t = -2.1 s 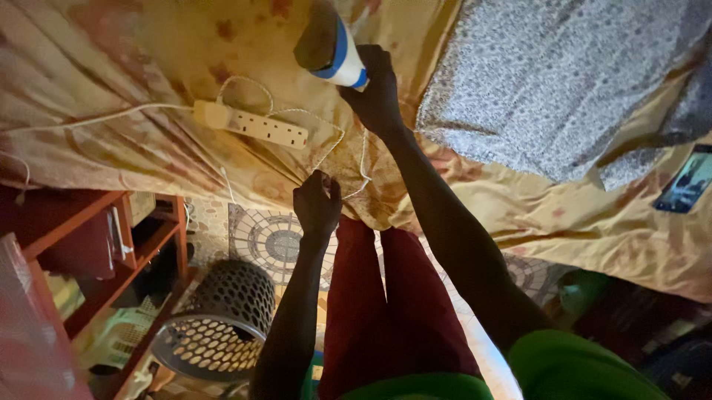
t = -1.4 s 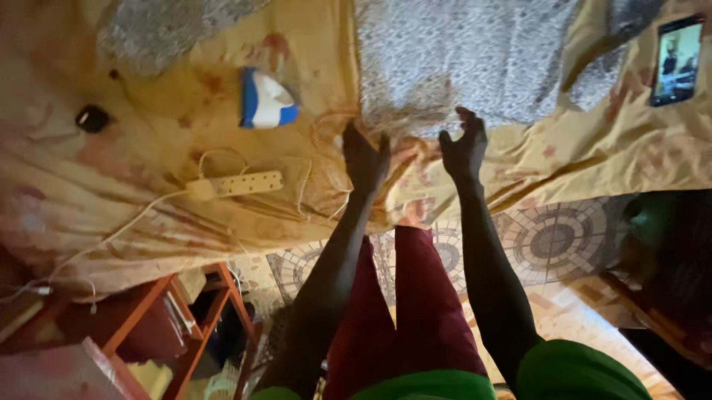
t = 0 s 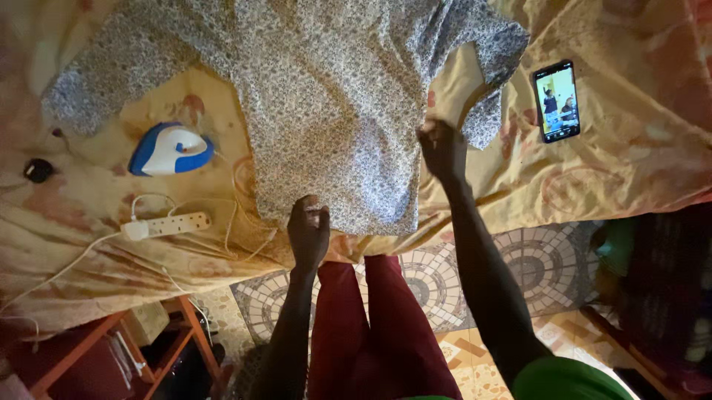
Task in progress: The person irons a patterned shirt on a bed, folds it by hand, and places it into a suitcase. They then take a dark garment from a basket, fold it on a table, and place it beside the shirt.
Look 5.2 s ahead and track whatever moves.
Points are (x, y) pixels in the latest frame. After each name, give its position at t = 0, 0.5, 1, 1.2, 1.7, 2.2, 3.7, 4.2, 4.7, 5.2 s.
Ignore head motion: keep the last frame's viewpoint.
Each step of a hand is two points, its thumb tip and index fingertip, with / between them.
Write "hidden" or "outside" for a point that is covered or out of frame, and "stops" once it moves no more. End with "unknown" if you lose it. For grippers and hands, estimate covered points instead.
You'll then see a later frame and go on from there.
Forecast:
patterned long-sleeved shirt: (334, 100) (331, 80) (342, 141) (359, 192) hidden outside hidden (92, 13) (286, 16) outside
left hand: (324, 208)/(312, 197) (360, 83)/(353, 70) (395, 87)/(392, 63) (466, 127)/(457, 62) unknown
right hand: (418, 130)/(425, 124) outside (419, 75)/(426, 50) (457, 122)/(467, 95) outside outside unknown

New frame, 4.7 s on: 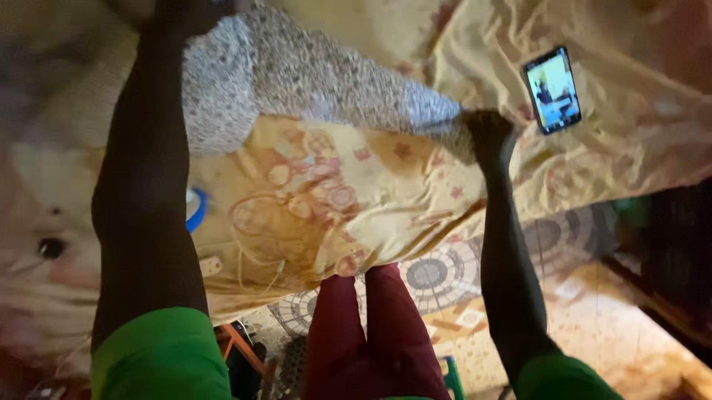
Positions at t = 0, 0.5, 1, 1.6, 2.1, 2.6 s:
patterned long-sleeved shirt: (239, 78) (302, 41) (282, 59) (319, 79) (320, 108) (320, 108)
right hand: (468, 121)/(472, 126) (491, 120)/(503, 110) (487, 139)/(492, 145) (485, 151)/(498, 154) (460, 160)/(476, 156) (269, 207)/(268, 179)

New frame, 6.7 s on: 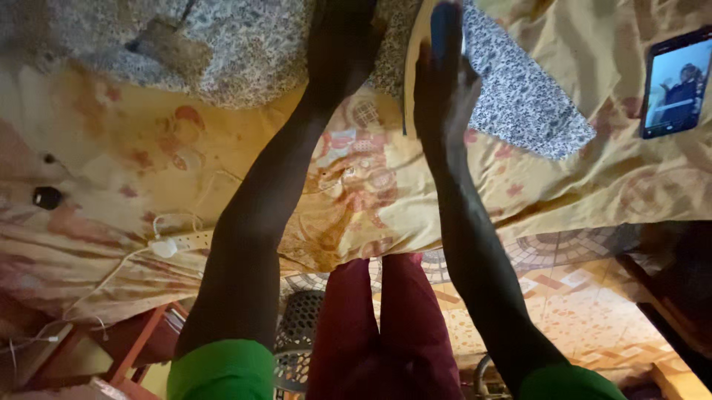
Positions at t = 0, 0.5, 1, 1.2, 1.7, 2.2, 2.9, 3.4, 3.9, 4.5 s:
blue and white iron: (436, 61) (452, 75) (492, 99) (499, 96) (531, 111) (541, 149) (577, 151) (574, 171) (495, 87) (451, 79)
left hand: (376, 26)/outside (380, 20)/outside (412, 38)/outside (448, 76)/(456, 33) (455, 77)/(457, 28) (470, 80)/(469, 31) (516, 104)/(519, 57) (506, 102)/(513, 61) (377, 55)/(348, 18) (365, 52)/(335, 14)
right hand: (425, 46)/(449, 19) (448, 67)/(474, 39) (486, 89)/(521, 67) (497, 85)/(514, 78) (527, 103)/(569, 80) (533, 139)/(581, 121) (566, 140)/(616, 128) (575, 162)/(613, 150) (474, 93)/(494, 66) (436, 78)/(456, 60)

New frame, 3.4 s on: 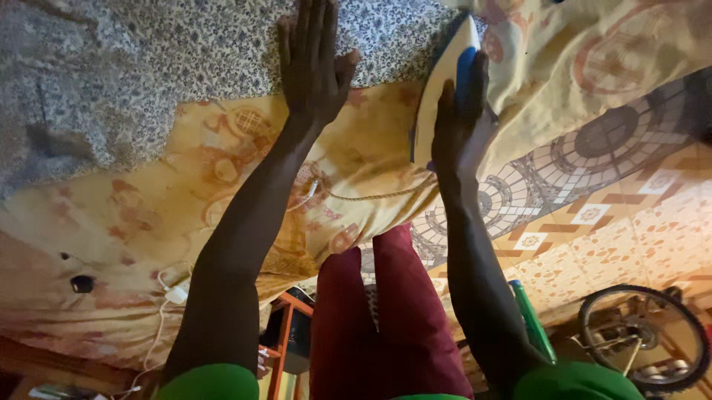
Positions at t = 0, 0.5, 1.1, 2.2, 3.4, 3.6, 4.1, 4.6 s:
blue and white iron: (451, 91) (299, 46) (253, 60) (204, 38) (307, 67) (332, 51) (380, 71) (421, 62)
left hand: (351, 49)/(328, 3) (204, 67)/(153, 48) (196, 68)/(147, 49) (185, 65)/(141, 36) unknown
right hand: (450, 81)/(477, 47) (290, 61)/(276, 27) (243, 65)/(241, 40) (186, 47)/(189, 48) (297, 56)/(303, 17) (324, 38)/outside (378, 60)/(395, 25) (412, 54)/(435, 16)

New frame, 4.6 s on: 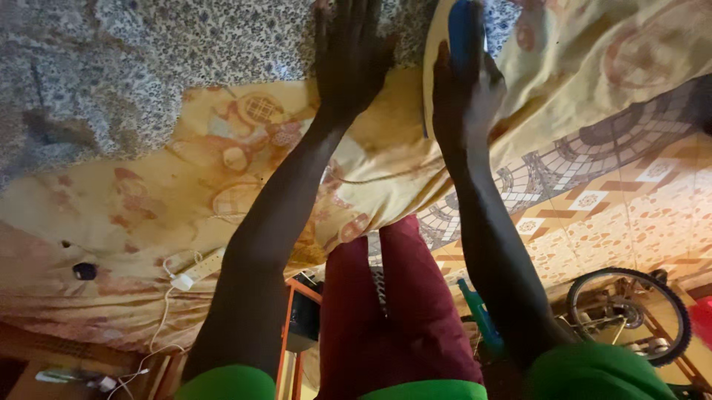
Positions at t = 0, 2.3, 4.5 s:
blue and white iron: (456, 56) (323, 100) (125, 270)
patterned long-sleeved shirt: (128, 67) (128, 67) (164, 43)
right hand: (445, 46)/(478, 7) (342, 124)/(332, 78) (48, 94)/(34, 63)

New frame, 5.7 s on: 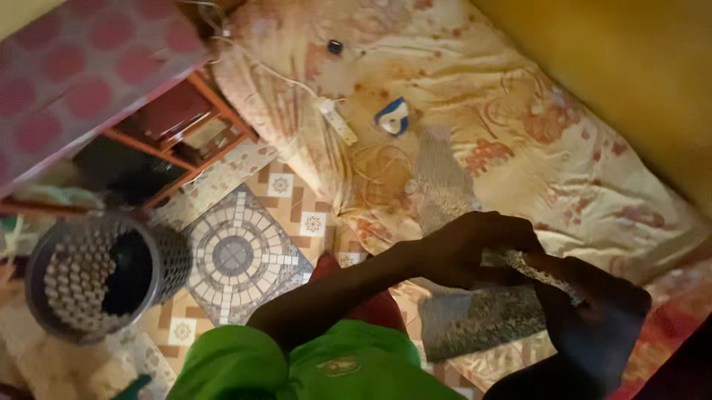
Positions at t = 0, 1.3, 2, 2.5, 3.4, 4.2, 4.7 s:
patterned long-sleeved shirt: (473, 289) (206, 335) (11, 228) outside outside (57, 90) (39, 81)
left hand: (520, 282)/(538, 253) outside/(164, 366) outside outside outside outside outside
right hand: (535, 283)/(540, 258) outside outside outside outside (57, 45)/(56, 16) (30, 35)/(42, 12)

